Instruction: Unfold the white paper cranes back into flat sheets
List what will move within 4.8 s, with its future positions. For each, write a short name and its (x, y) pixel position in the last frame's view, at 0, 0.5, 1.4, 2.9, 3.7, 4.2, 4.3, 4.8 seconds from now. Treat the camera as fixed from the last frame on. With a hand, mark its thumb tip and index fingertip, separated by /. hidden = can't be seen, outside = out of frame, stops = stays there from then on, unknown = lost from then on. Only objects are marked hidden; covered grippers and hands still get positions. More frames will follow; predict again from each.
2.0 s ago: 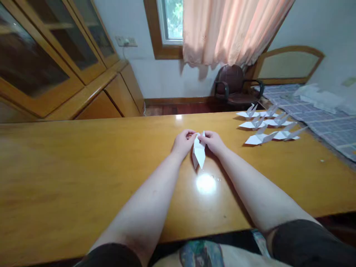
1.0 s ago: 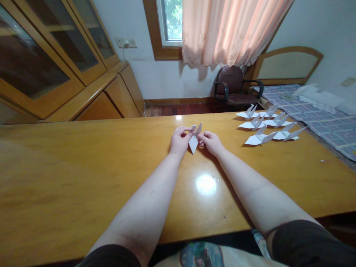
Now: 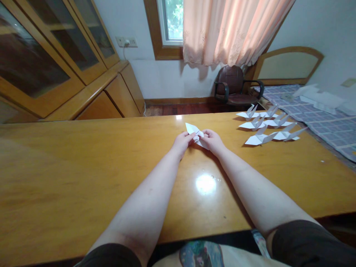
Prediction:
white paper crane: (197, 136) (194, 135) (194, 136) (211, 117) (280, 148) (280, 146) (284, 147) (284, 147)
right hand: (198, 135)/(200, 136) (197, 137)/(196, 141) (198, 138)/(197, 142) (221, 121)/(221, 125) (283, 149)/(285, 153) (284, 148)/(287, 151) (289, 148)/(291, 150) (222, 139)/(223, 142)

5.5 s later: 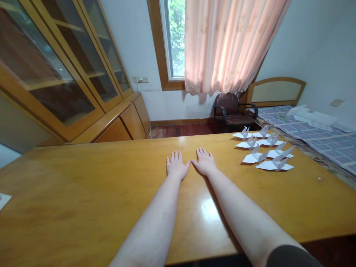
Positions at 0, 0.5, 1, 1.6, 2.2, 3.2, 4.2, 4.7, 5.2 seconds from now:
white paper crane: (276, 165) (276, 165) (276, 165) (275, 165) (275, 165) (274, 160) (194, 152) (193, 153) (195, 159)
left hand: (190, 160)/(180, 151) (190, 160)/(179, 151) (188, 159)/(183, 152) (184, 153)/(185, 159) (183, 152)/(184, 158) (183, 152)/(185, 157) (193, 157)/(194, 155) (188, 151)/(191, 154) (192, 154)/(192, 150)
right hand: (191, 159)/(197, 149) (191, 159)/(198, 149) (192, 159)/(197, 150) (265, 148)/(285, 144) (283, 166)/(284, 167) (281, 160)/(280, 160) (198, 152)/(195, 155) (196, 155)/(196, 157) (198, 159)/(197, 159)

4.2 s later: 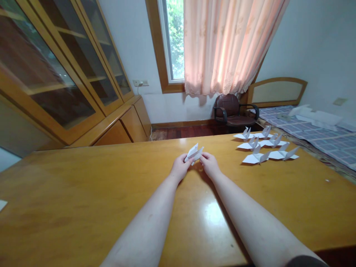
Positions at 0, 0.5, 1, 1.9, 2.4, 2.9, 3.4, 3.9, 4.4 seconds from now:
white paper crane: (194, 154) (193, 156) (196, 162) (195, 161) (194, 163) (193, 165) (191, 165) (194, 155) (194, 155)
left hand: (193, 159)/(194, 157) (188, 154)/(191, 156) (191, 157)/(192, 152) (189, 155)/(190, 153) (187, 156)/(188, 155) (186, 155)/(187, 157) (188, 156)/(188, 160) (192, 157)/(189, 157) (191, 156)/(190, 156)
right hand: (198, 154)/(195, 158) (196, 158)/(196, 160) (198, 161)/(197, 162) (198, 160)/(197, 161) (197, 162)/(196, 164) (196, 164)/(196, 166) (195, 164)/(194, 166) (197, 156)/(193, 155) (195, 157)/(192, 153)

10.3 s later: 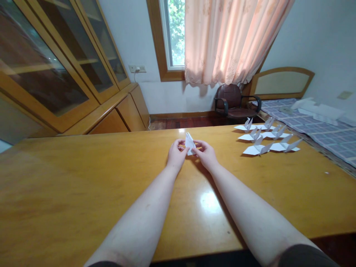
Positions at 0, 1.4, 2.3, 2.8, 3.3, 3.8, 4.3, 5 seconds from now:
white paper crane: (190, 145) (188, 152) (191, 151) (195, 149) (199, 145) (197, 143) (198, 144) (196, 147)
left hand: (189, 148)/(185, 142) (183, 141)/(185, 144) (194, 148)/(191, 144) (196, 150)/(192, 141) (187, 148)/(190, 146) (190, 149)/(189, 143) (190, 150)/(192, 146) (190, 146)/(192, 151)
right hand: (193, 149)/(193, 142) (190, 152)/(192, 152) (196, 145)/(197, 143) (199, 143)/(201, 142) (195, 146)/(191, 145) (197, 142)/(192, 149) (199, 141)/(191, 150) (198, 143)/(198, 145)

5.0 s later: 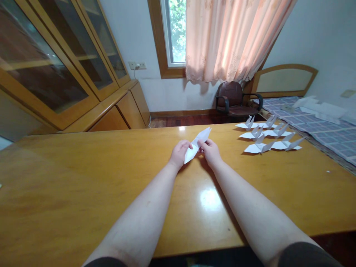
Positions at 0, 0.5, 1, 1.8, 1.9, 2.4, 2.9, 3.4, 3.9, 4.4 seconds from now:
left hand: (191, 144)/(192, 149) (195, 147)/(189, 142) (192, 143)/(194, 144) (195, 148)/(189, 137) (194, 147)/(190, 137) (193, 145)/(191, 142) stops
right hand: (199, 141)/(198, 143) (197, 142)/(200, 139) (197, 143)/(200, 142) (195, 144)/(197, 144) (195, 144)/(199, 143) (193, 148)/(197, 142) (193, 146)/(197, 143) (197, 143)/(197, 144) (197, 143)/(198, 146) (194, 147)/(196, 146)

